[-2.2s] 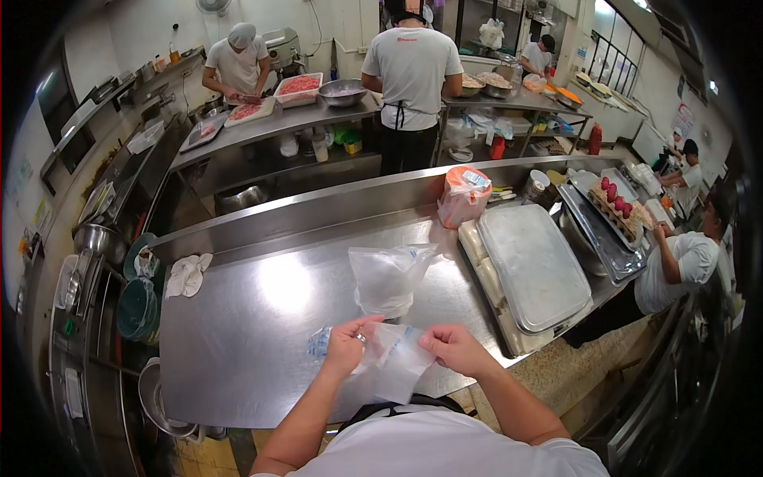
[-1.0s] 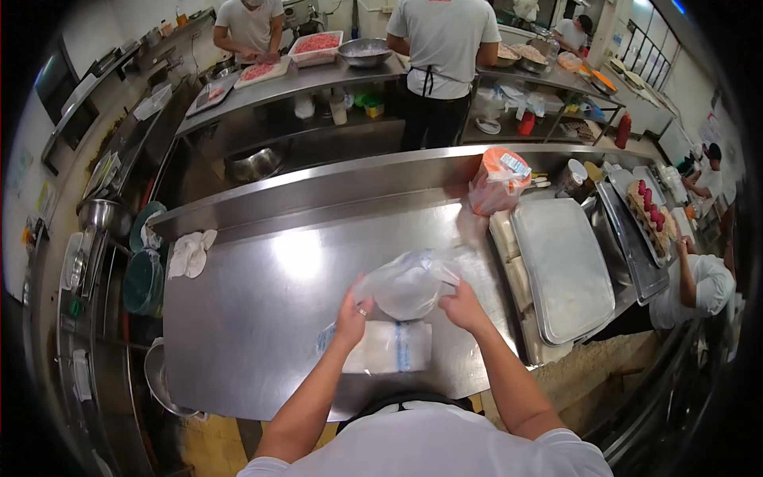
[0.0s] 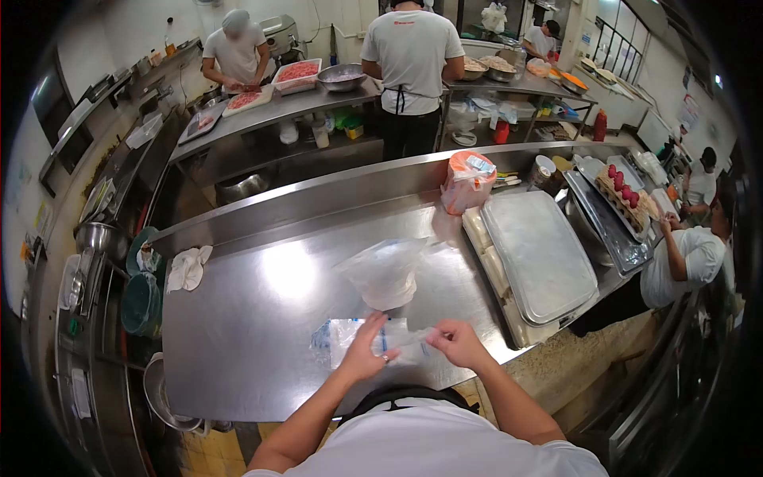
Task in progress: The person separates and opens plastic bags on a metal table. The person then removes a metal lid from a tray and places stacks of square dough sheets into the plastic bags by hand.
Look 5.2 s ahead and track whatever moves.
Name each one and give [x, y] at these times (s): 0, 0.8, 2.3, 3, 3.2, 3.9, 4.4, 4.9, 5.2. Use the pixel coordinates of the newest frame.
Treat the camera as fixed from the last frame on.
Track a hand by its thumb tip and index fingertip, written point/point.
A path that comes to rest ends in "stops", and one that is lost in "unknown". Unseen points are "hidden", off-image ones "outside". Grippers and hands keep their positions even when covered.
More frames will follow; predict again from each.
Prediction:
clear plastic bag: [410, 347] [405, 348] [376, 269] [376, 269] [376, 269] [376, 269] [376, 269] hidden hidden
clear plastic bag: hidden hidden hidden [396, 345] [400, 343] [404, 346] [399, 324] [385, 279] [386, 270]
left hand: [395, 350]/[386, 320] [375, 333]/[377, 339] [356, 309]/[342, 293] [374, 350]/[357, 326] [371, 350]/[354, 327] [397, 338]/[401, 332] [357, 318]/[367, 316] [354, 270]/[353, 279] [356, 271]/[359, 273]
right hand: [429, 338]/[431, 337] [433, 296]/[431, 309] [410, 320]/[416, 324] [403, 347]/[401, 349] [424, 330]/[422, 332] [433, 303]/[426, 309] [448, 262]/[442, 278] [400, 246]/[407, 257] [407, 270]/[407, 270]

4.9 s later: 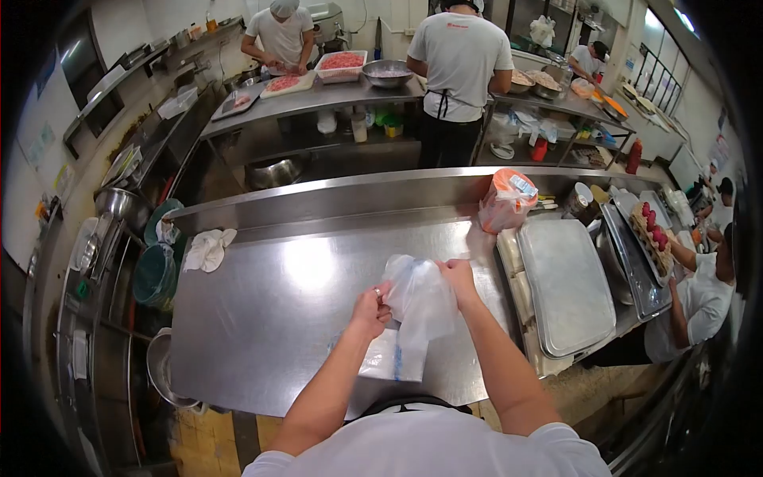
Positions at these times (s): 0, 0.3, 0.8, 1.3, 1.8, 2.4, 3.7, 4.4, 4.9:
clear plastic bag: [420, 298] [421, 287] [411, 285] [416, 284] [415, 300] [412, 299] [412, 299] hidden hidden
clear plastic bag: hidden hidden hidden hidden hidden [425, 363] [421, 386] [410, 331] [404, 296]
left hand: [386, 282]/[385, 290] [388, 281]/[390, 284] [384, 285]/[385, 281] [401, 315]/[394, 291] [397, 330]/[383, 309] [386, 365]/[372, 343] [407, 365]/[415, 363] [368, 284]/[368, 291] [378, 299]/[380, 297]
right hand: [436, 262]/[441, 274] [439, 287]/[438, 287] [441, 271]/[441, 270] [426, 317]/[432, 289] [435, 332]/[437, 313] [432, 367]/[437, 373] [442, 360]/[438, 360] [462, 259]/[455, 269] [441, 290]/[447, 286]

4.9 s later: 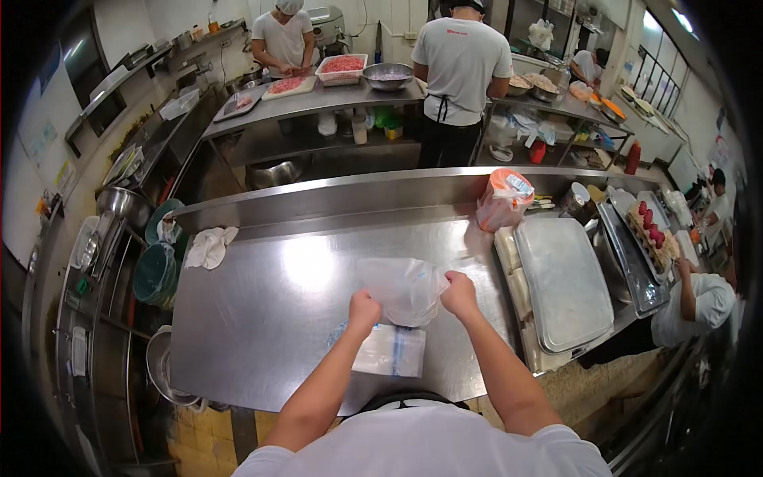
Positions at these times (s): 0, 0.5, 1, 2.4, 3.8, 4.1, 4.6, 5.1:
clear plastic bag: hidden hidden [416, 353] [417, 378] [411, 287] stops
left hand: [377, 294]/[380, 292] [395, 318]/[378, 292] [385, 356]/[373, 334] [408, 353]/[410, 358] [388, 302]/[380, 278] [398, 314]/[382, 285] [383, 357]/[368, 333] [390, 358]/[376, 332]
right hand: [438, 285]/[445, 281] [420, 323]/[429, 293] [420, 360]/[426, 366] [441, 343]/[432, 355] [425, 310]/[431, 271] [421, 317]/[424, 287] [424, 357]/[429, 362] [453, 338]/[452, 338]

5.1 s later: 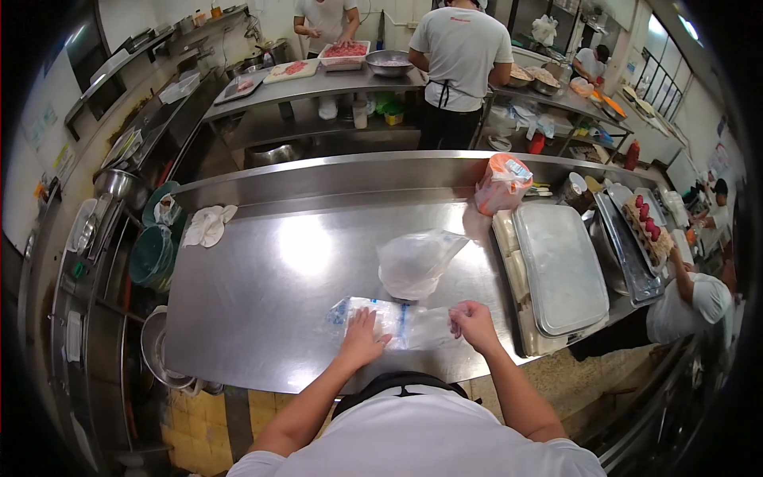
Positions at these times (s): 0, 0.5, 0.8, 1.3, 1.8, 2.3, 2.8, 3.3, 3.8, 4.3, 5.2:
clear plastic bag: [429, 327] [435, 346] [439, 351] [430, 335] [416, 274] [410, 265] [417, 260] [417, 260] [417, 260] [417, 260] hidden
clear plastic bag: hidden hidden hidden hidden hidden hidden hidden [419, 332] [437, 330] [426, 352] [410, 250]
left hand: [389, 335]/[374, 308] [419, 339]/[413, 332] [417, 344]/[418, 345] [401, 329]/[404, 332] [386, 246]/[387, 251] [380, 268]/[375, 248] [390, 309]/[371, 283] [389, 337]/[375, 312] [393, 338]/[379, 310] [414, 329]/[420, 323] [380, 237]/[386, 237]
right hand: [452, 314]/[451, 314] [453, 319]/[452, 324] [449, 308]/[448, 316] [467, 294]/[465, 307] [439, 245]/[440, 257] [436, 275]/[442, 254] [425, 319]/[435, 313] [428, 333]/[431, 339] [467, 320]/[465, 322] [453, 317]/[448, 323] [443, 234]/[442, 243]

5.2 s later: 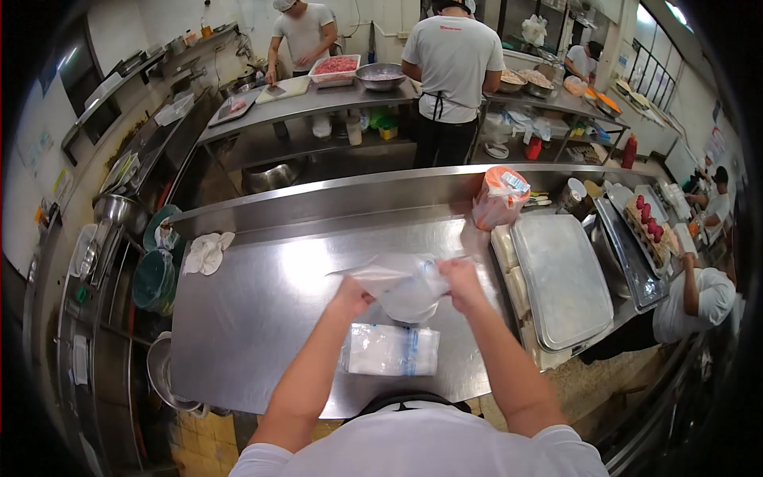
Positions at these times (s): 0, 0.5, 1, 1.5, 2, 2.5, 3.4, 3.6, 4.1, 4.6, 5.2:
clear plastic bag: hidden hidden hidden hidden [419, 352] [435, 360] [419, 354] [407, 303] [413, 289] [406, 281] [408, 281]
left hand: [374, 266]/[380, 266] [376, 282]/[375, 286] [369, 281]/[370, 283] [388, 305]/[380, 287] [389, 362]/[378, 339] [402, 364]/[390, 336] [380, 311]/[386, 322] [372, 247]/[380, 260] [376, 280]/[379, 284] [391, 304]/[383, 276] [394, 356]/[382, 328]
right hand: [437, 260]/[437, 270] [434, 278]/[436, 279] [422, 299]/[423, 271] [410, 320]/[417, 287] [431, 353]/[430, 355] [460, 334]/[460, 338] [473, 306]/[465, 320] [464, 245]/[456, 259] [433, 274]/[431, 277] [411, 298]/[418, 266] [424, 352]/[430, 359]

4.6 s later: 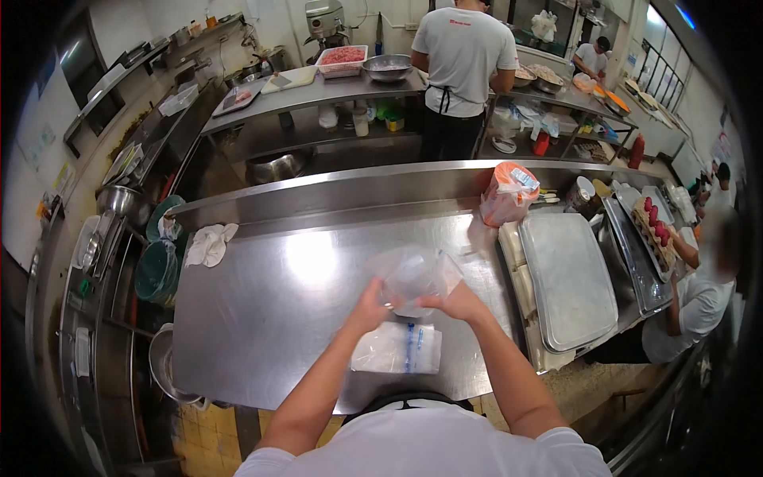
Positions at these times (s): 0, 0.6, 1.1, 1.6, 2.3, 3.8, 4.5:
clear plastic bag: hidden [422, 350] [437, 354] [425, 367] [424, 302] [420, 276] [420, 276]
clear plastic bag: hidden hidden hidden hidden hidden [426, 351] [451, 362]
left hand: [397, 301]/[389, 273] [398, 353]/[386, 325] [401, 359]/[388, 329] [422, 344]/[423, 345] [395, 265]/[393, 272] [392, 355]/[378, 332] [437, 368]/[431, 332]
right hand: [417, 297]/[425, 264] [428, 349]/[434, 356] [470, 341]/[469, 342] [443, 365]/[441, 368] [475, 253]/[473, 267] [430, 356]/[433, 361] [450, 352]/[451, 357]

